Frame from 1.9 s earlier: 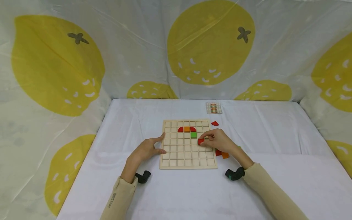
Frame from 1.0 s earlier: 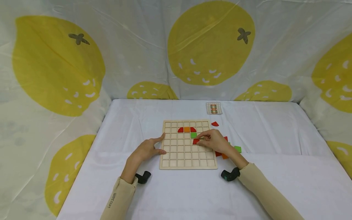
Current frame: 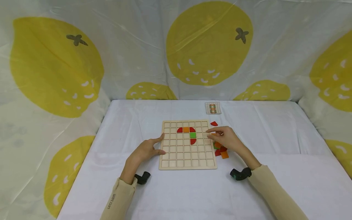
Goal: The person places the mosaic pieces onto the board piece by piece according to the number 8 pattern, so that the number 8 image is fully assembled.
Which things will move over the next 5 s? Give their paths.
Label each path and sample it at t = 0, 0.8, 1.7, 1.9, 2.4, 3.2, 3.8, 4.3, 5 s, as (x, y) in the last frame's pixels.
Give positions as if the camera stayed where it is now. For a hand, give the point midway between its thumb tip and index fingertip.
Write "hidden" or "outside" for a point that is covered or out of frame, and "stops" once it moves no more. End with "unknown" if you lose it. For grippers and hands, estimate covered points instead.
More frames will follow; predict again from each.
orange square tile: (218, 145) (218, 144) (214, 140) (211, 139) (196, 140) (189, 142) stops
right hand: (203, 136) (214, 145) (212, 141) (208, 140) (193, 141) (187, 143) (185, 142) (184, 142) (201, 139)

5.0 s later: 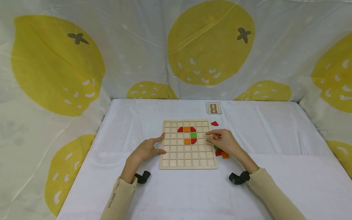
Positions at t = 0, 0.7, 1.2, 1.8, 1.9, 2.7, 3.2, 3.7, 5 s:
red quarter-circle tile: (215, 123) (215, 123) (215, 123) (215, 126) (215, 127) (215, 129) (197, 137) (185, 143) (180, 141)
right hand: (202, 139) (214, 133) (214, 126) (213, 127) (213, 128) (213, 130) (196, 138) (182, 144) (178, 142)

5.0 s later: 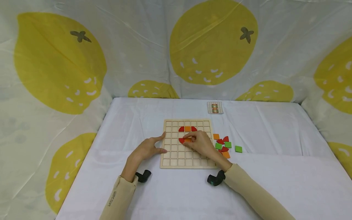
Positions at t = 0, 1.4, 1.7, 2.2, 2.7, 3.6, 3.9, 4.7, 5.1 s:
green square tile: (218, 146) (218, 146) (218, 146) (218, 146) (219, 146) (218, 142) (218, 141) (208, 139) (193, 136)
right hand: (179, 142) (205, 136) (213, 137) (216, 142) (215, 146) (216, 143) (216, 143) (207, 141) (191, 138)

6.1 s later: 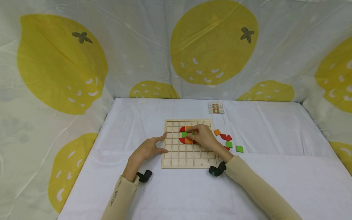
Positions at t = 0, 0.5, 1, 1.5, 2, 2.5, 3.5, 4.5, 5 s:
right hand: (182, 134) (180, 134) (180, 134) (192, 134) (211, 134) (221, 136) (226, 138) stops

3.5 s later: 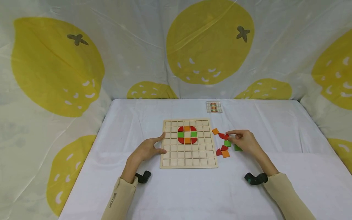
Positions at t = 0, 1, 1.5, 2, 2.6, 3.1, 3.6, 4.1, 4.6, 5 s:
red quarter-circle tile: (228, 136) (227, 137) (227, 137) (217, 138) (217, 138) (216, 138) (215, 138) (199, 146) (197, 147) (195, 147)
right hand: (225, 137) (226, 138) (226, 139) (222, 138) (214, 139) (214, 140) (212, 140) (196, 148) (194, 149) (192, 148)

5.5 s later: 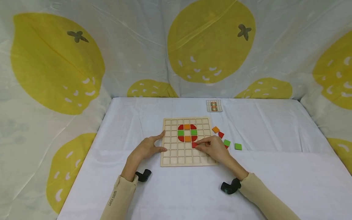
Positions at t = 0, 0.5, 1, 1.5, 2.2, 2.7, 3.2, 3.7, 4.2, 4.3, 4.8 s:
orange square tile: (216, 130) (216, 130) (216, 130) (216, 130) (217, 131) (217, 130) (203, 137) (190, 144) stops
right hand: (192, 147) (193, 146) (212, 135) (213, 131) (215, 132) (215, 132) (201, 137) (188, 146) stops

